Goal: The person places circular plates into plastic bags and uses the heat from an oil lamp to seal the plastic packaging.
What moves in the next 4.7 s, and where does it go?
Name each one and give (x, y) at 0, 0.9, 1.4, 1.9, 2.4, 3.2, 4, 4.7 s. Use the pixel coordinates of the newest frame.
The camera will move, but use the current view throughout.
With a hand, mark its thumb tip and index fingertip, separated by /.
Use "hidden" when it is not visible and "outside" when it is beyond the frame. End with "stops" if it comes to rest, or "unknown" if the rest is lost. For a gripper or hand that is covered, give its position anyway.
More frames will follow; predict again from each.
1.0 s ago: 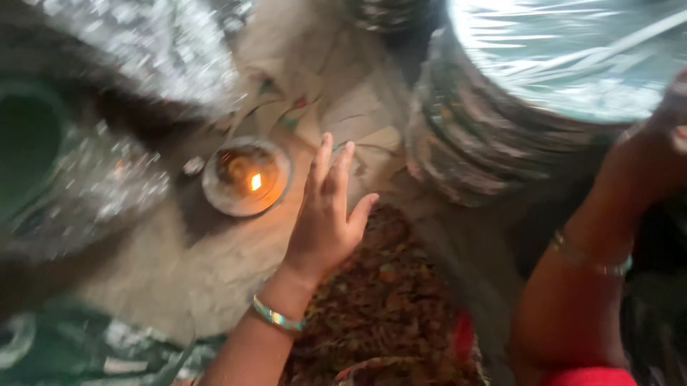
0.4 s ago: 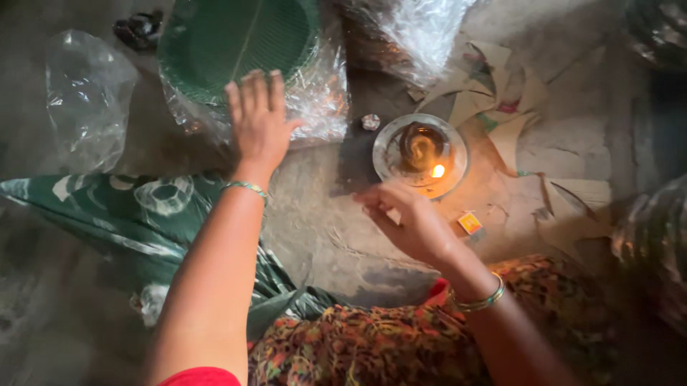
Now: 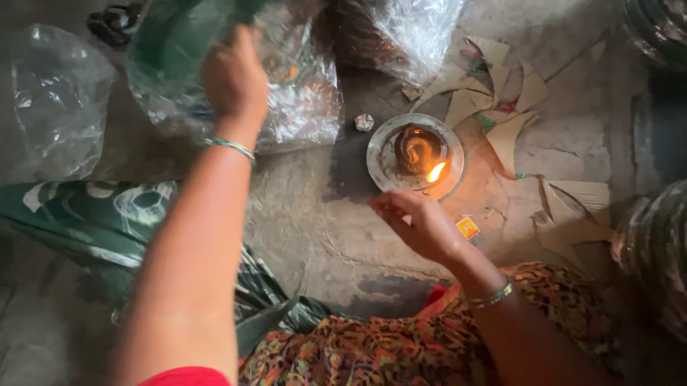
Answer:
stack of green paper plates in a clear plastic bag: (195, 56) (294, 240) (319, 206) (317, 207) (308, 208) (341, 354) (362, 239) (373, 237)
left hand: (247, 47)/(248, 37) (120, 187)/(144, 179) (258, 278)/(243, 265) (289, 272)/(273, 278) (282, 273)/(269, 276) (201, 344)/(189, 341) (300, 167)/(295, 170) (334, 164)/(329, 164)
right hand: (383, 213)/(376, 205) (427, 174)/(422, 172) (409, 225)/(416, 220) (406, 244)/(409, 247) (369, 226)/(384, 231) (496, 265)/(485, 244) (418, 188)/(427, 184) (438, 184)/(452, 179)

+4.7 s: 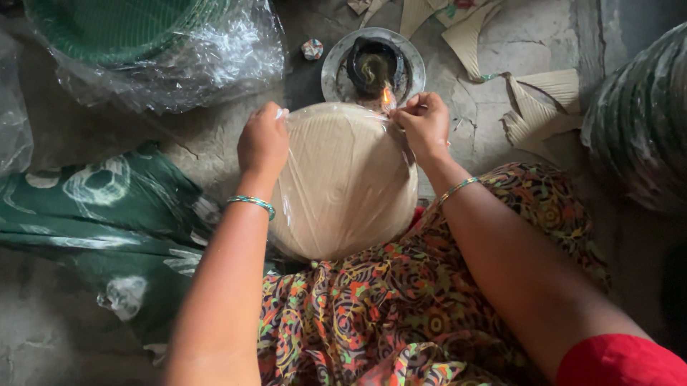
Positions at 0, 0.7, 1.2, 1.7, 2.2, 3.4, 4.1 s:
stack of green paper plates in a clear plastic bag: (339, 180) (368, 235) (352, 183) (339, 186) (298, 217) (300, 254) (305, 203)
left hand: (281, 113)/(277, 114) (217, 198)/(239, 198) (240, 212)/(251, 207) (286, 216)/(267, 202) (230, 238)/(201, 204) (163, 298)/(163, 306) (182, 183)/(182, 185)
right hand: (397, 112)/(410, 103) (256, 229)/(247, 215) (391, 97)/(389, 97) (401, 111)/(401, 114) (383, 185)/(383, 171) (433, 198)/(423, 189) (372, 120)/(369, 114)

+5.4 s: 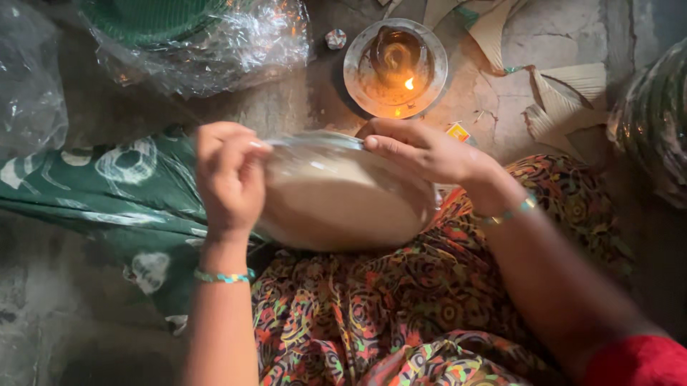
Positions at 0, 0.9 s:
stack of green paper plates in a clear plastic bag: (343, 193) (355, 167)
left hand: (262, 142)/(260, 144) (296, 192)/(287, 193)
right hand: (370, 148)/(357, 145) (423, 101)/(418, 106)

